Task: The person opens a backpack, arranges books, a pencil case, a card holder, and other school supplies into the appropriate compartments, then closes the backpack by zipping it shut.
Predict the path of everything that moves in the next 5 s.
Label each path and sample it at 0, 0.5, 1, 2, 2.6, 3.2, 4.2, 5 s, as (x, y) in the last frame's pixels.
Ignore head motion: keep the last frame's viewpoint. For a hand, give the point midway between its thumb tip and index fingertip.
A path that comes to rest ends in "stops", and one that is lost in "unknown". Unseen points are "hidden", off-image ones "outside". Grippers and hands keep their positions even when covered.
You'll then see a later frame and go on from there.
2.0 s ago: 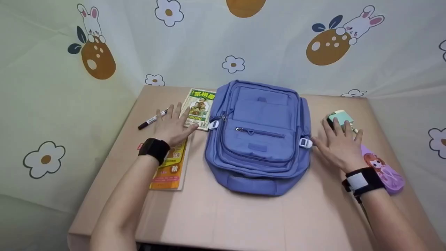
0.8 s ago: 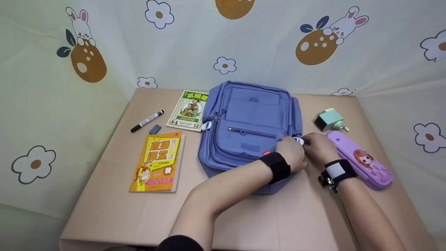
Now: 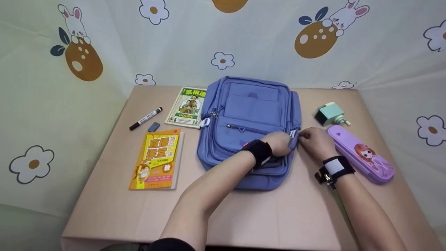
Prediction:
left hand: (283, 150) (284, 150) (283, 150) (284, 151) (284, 151) (285, 167) (273, 159) (274, 159)
right hand: (296, 138) (298, 137) (299, 140) (299, 147) (298, 150) (302, 150) (302, 158) (300, 163)

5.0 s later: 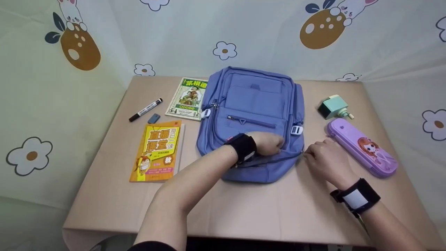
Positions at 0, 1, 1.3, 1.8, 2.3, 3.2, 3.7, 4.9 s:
left hand: (276, 152) (278, 157) (265, 165) (256, 154) (256, 153) (256, 153) (256, 153) (227, 152)
right hand: (303, 156) (298, 162) (300, 162) (300, 164) (298, 168) (287, 171) (277, 169) (275, 169)

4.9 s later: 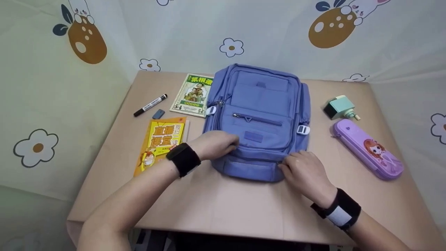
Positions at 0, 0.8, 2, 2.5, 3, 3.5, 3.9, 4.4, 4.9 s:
left hand: (232, 150) (233, 146) (233, 145) (233, 146) (234, 145) (233, 146) (234, 146) (242, 167) (236, 163)
right hand: (280, 169) (272, 166) (247, 160) (287, 153) (287, 162) (281, 164) stops

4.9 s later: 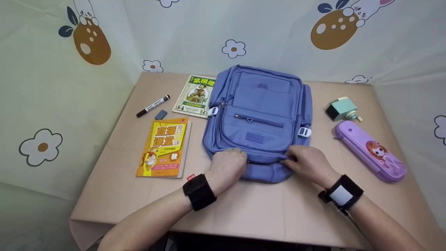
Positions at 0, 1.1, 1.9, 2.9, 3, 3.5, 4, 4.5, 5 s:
left hand: (237, 164) (217, 157) (218, 157) (217, 157) (215, 156) (203, 148) stops
right hand: (283, 164) (282, 165) (249, 160) (252, 159) (253, 159) (255, 159) (251, 160) (232, 157) (236, 155)

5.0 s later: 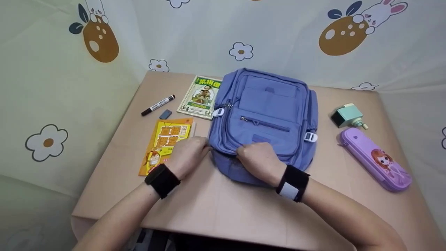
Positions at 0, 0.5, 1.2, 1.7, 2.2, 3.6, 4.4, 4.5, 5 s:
left hand: (207, 150) (205, 147) (204, 140) (203, 141) (204, 140) (210, 113) (218, 136) (221, 146) (229, 141)
right hand: (240, 158) (243, 159) (243, 161) (228, 159) (228, 156) (230, 157) (235, 159) (238, 159) (257, 155)

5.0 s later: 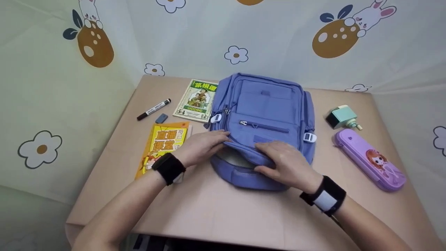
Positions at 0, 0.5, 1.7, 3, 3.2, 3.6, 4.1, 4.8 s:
orange book: (163, 150) (163, 150) (163, 150) (165, 153) (165, 153) (165, 153) (168, 153) (174, 159)
left hand: (225, 145) (225, 112) (210, 111) (157, 155) (153, 154) (158, 156) (156, 150) (161, 148)
right hand: (253, 158) (292, 138) (299, 121) (299, 127) stops

